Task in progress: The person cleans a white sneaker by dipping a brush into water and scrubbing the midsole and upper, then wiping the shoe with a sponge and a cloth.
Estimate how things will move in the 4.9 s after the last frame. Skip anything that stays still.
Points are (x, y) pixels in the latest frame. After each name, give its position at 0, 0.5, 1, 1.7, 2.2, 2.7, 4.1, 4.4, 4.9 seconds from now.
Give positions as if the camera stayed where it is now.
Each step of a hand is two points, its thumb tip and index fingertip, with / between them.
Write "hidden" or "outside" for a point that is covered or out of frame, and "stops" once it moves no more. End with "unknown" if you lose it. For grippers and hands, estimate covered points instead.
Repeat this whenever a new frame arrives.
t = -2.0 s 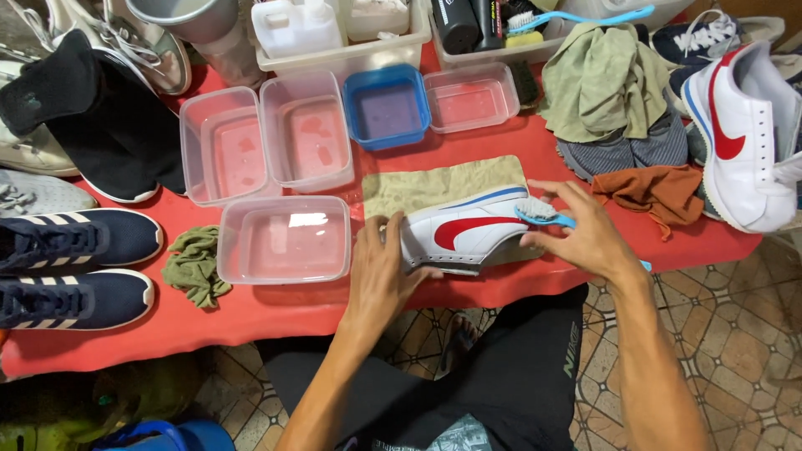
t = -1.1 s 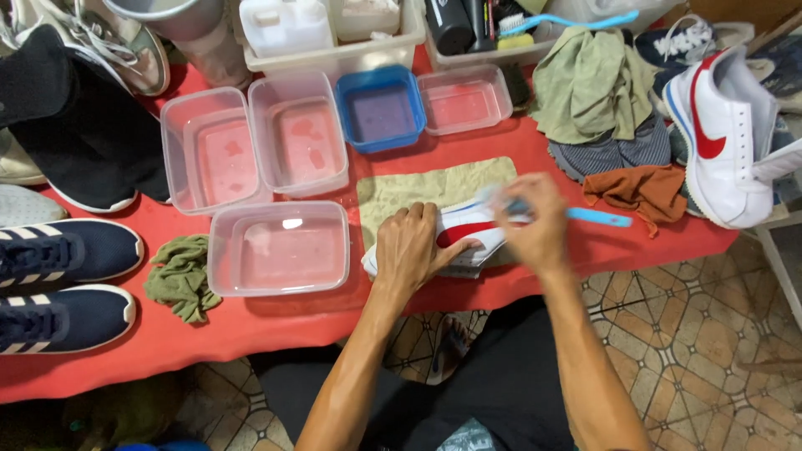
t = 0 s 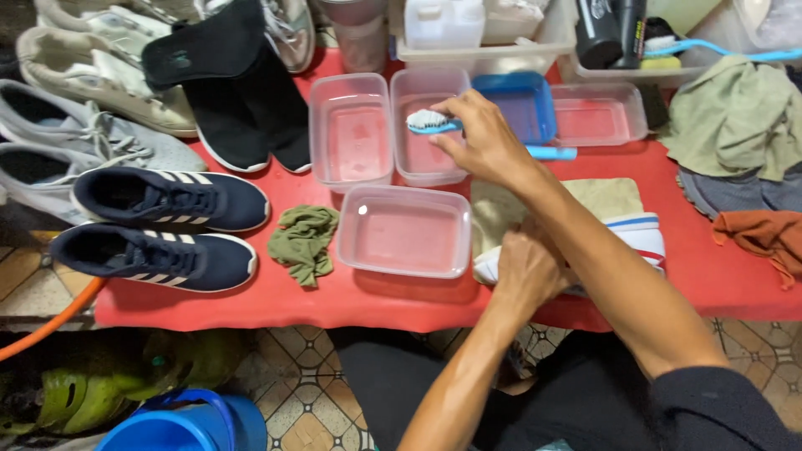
light blue scrub brush: (489, 138) (496, 110) (661, 191) (706, 253) (702, 248) (709, 278) (696, 294) (683, 290) (665, 290)
left hand: (584, 259)/(558, 241) (565, 246)/(556, 246) (596, 268)/(554, 234) (596, 267)/(558, 234) (598, 268)/(556, 234) (602, 269)/(558, 234) (597, 268)/(558, 234) (601, 268)/(559, 234) (604, 269)/(563, 234)
right hand: (436, 140)/(433, 112) (438, 134)/(436, 115) (582, 172)/(601, 146) (628, 228)/(643, 208) (626, 229)/(638, 209) (660, 238)/(679, 223) (657, 239)/(675, 229) (646, 233)/(666, 222) (617, 235)/(633, 222)

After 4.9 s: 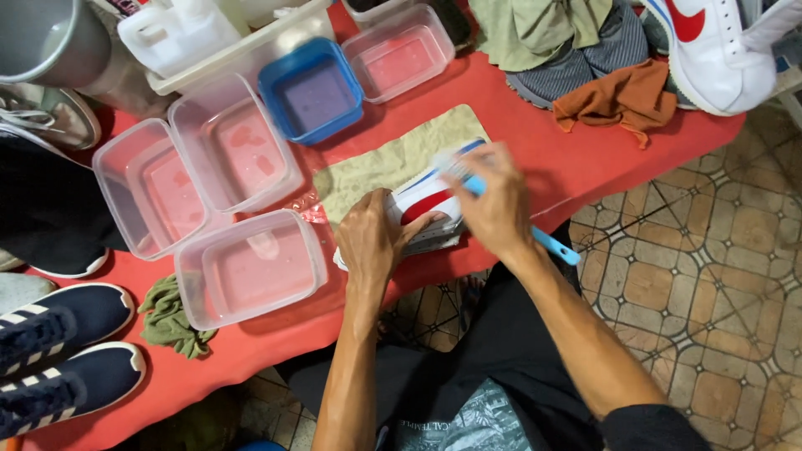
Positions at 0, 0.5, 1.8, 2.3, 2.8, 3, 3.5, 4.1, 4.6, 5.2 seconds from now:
light blue scrub brush: (505, 210) (520, 181) (517, 188) (513, 196) (510, 193) (503, 198) (489, 180) (440, 194) (429, 209) (426, 251)
left hand: (437, 221)/(390, 204) (431, 220)/(385, 204) (435, 219)/(388, 201) (433, 218)/(388, 202) (428, 218)/(382, 203) (421, 214)/(373, 189) (406, 230)/(339, 196) (399, 229)/(331, 194) (393, 233)/(329, 197) (406, 251)/(354, 233)
right hand: (443, 178)/(452, 158) (485, 149)/(497, 137) (474, 150)/(482, 138) (455, 163)/(467, 147) (454, 152)/(470, 133) (442, 164)/(453, 150) (416, 181)/(422, 159) (376, 222)/(368, 201) (372, 223)/(362, 198) (369, 222)/(377, 196)

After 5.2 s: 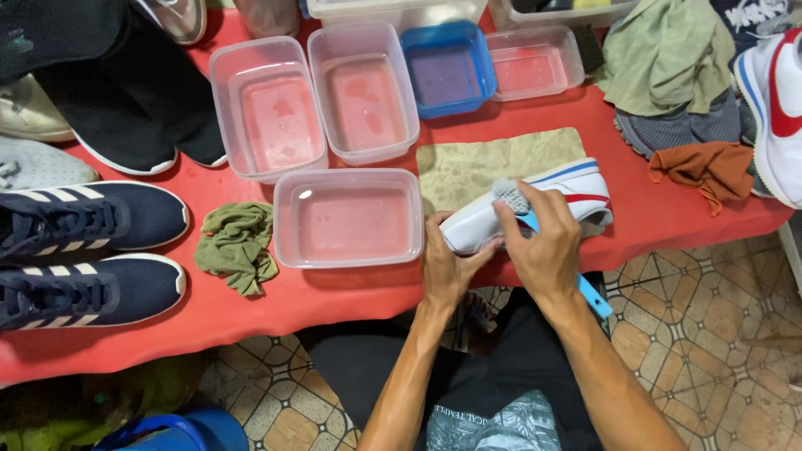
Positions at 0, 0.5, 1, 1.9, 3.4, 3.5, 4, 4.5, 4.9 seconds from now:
white sneaker with red swoosh: (524, 210) (531, 207) (534, 210) (528, 211) (541, 216) (539, 218) (528, 211) (633, 135) (550, 185)
light blue scrub brush: (551, 248) (530, 260) (522, 270) (563, 224) (682, 224) (685, 234) (628, 225) (696, 191) (598, 258)
left hand: (495, 245)/(448, 212) (487, 245)/(453, 216) (483, 240)/(454, 214) (498, 244)/(452, 215) (494, 246)/(460, 219) (496, 246)/(454, 222) (498, 246)/(452, 215) (531, 194)/(515, 173) (490, 221)/(455, 196)
right hand: (497, 204)/(515, 181) (471, 220)/(485, 206) (459, 237)/(471, 208) (550, 180)/(552, 169) (693, 186)/(699, 177) (683, 193)/(688, 196) (598, 216)/(612, 212) (635, 169)/(629, 169) (530, 256)/(537, 241)

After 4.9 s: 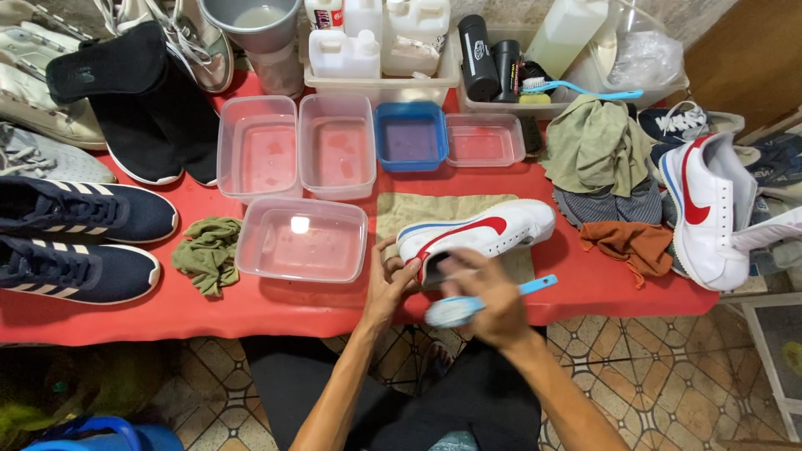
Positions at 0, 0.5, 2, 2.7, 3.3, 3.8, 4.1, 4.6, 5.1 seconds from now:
white sneaker with red swoosh: (474, 238) (471, 247) (451, 243) (454, 248) (459, 249) (456, 251) (455, 250) (458, 251) (463, 247)
light blue scrub brush: (493, 298) (560, 264) (381, 154) (526, 267) (521, 276) (534, 267) (542, 256) (534, 262) (537, 267)
left hand: (418, 260)/(398, 238) (412, 266)/(387, 222) (425, 277)/(384, 227) (433, 284)/(404, 231) stops
right hand: (438, 291)/(445, 278) (540, 218)/(549, 225) (342, 155)/(342, 148) (492, 240)/(511, 217) (483, 236)/(495, 216) (509, 229)/(523, 217) (531, 222)/(542, 213) (510, 226)/(518, 211) (514, 229)/(524, 210)

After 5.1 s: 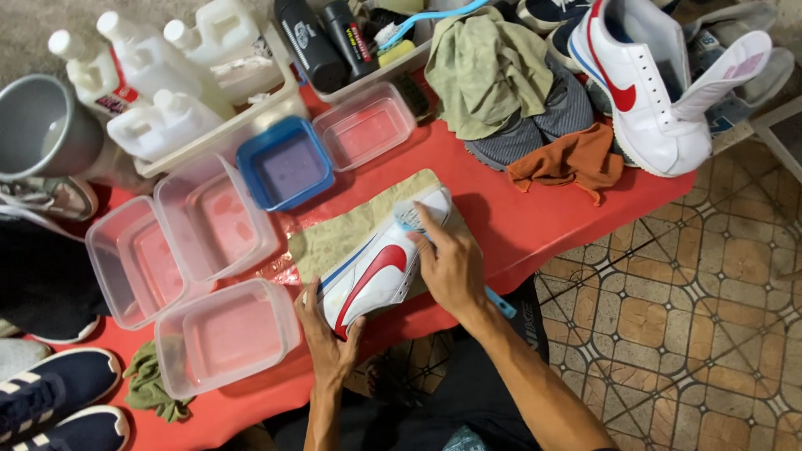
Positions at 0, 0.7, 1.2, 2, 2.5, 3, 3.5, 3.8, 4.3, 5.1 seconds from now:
white sneaker with red swoosh: (382, 263) (381, 266) (370, 273) (354, 282) (359, 282) (359, 282) (358, 281) (360, 282) (371, 280) (368, 267)
light blue scrub brush: (454, 261) (447, 260) (431, 201) (391, 170) (406, 190) (425, 200) (450, 204) (441, 233) (459, 295) (422, 224)
left hand: (360, 315)/(313, 280) (364, 316)/(314, 278) (367, 313)/(313, 275) (357, 319)/(307, 280) (363, 317)/(311, 280) (363, 318)/(312, 280) (361, 318)/(309, 280) (363, 318)/(312, 279) (374, 321)/(309, 287) (417, 360)/(363, 353)
right hand: (410, 232)/(416, 204) (394, 247)/(396, 216) (385, 241)/(367, 217) (387, 225)/(366, 210) (389, 248)/(371, 231) (395, 241)/(375, 224) (406, 225)/(394, 207) (392, 246)/(376, 225) (407, 285)/(436, 269) (385, 290)/(365, 236)

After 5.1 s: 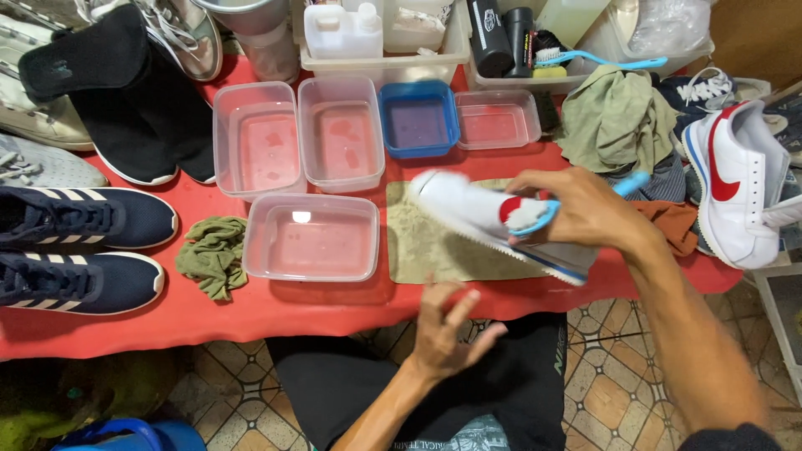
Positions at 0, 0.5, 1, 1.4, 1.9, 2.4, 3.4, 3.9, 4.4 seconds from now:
white sneaker with red swoosh: (501, 225) (489, 224) (495, 230) (495, 223) (479, 218) (485, 216) (496, 215) (490, 223) (495, 224)
light blue scrub brush: (579, 205) (563, 182) (600, 251) (604, 250) (574, 249) (436, 175) (422, 172) (534, 268) (507, 288)
left hand: (503, 325)/(476, 295) (440, 251)/(441, 214) (440, 221)/(425, 192) (448, 230)/(433, 197) (468, 253)/(447, 229) (460, 249)/(456, 225) (462, 261)/(449, 238) (466, 217)/(450, 214) (471, 217)/(448, 212)
right hand: (513, 250)/(508, 198) (519, 200)/(494, 160) (585, 218)/(586, 236) (584, 214)/(590, 241) (539, 230)/(544, 218) (394, 167)/(387, 145) (373, 162)/(377, 134) (503, 251)/(519, 221) (478, 264)/(488, 242)

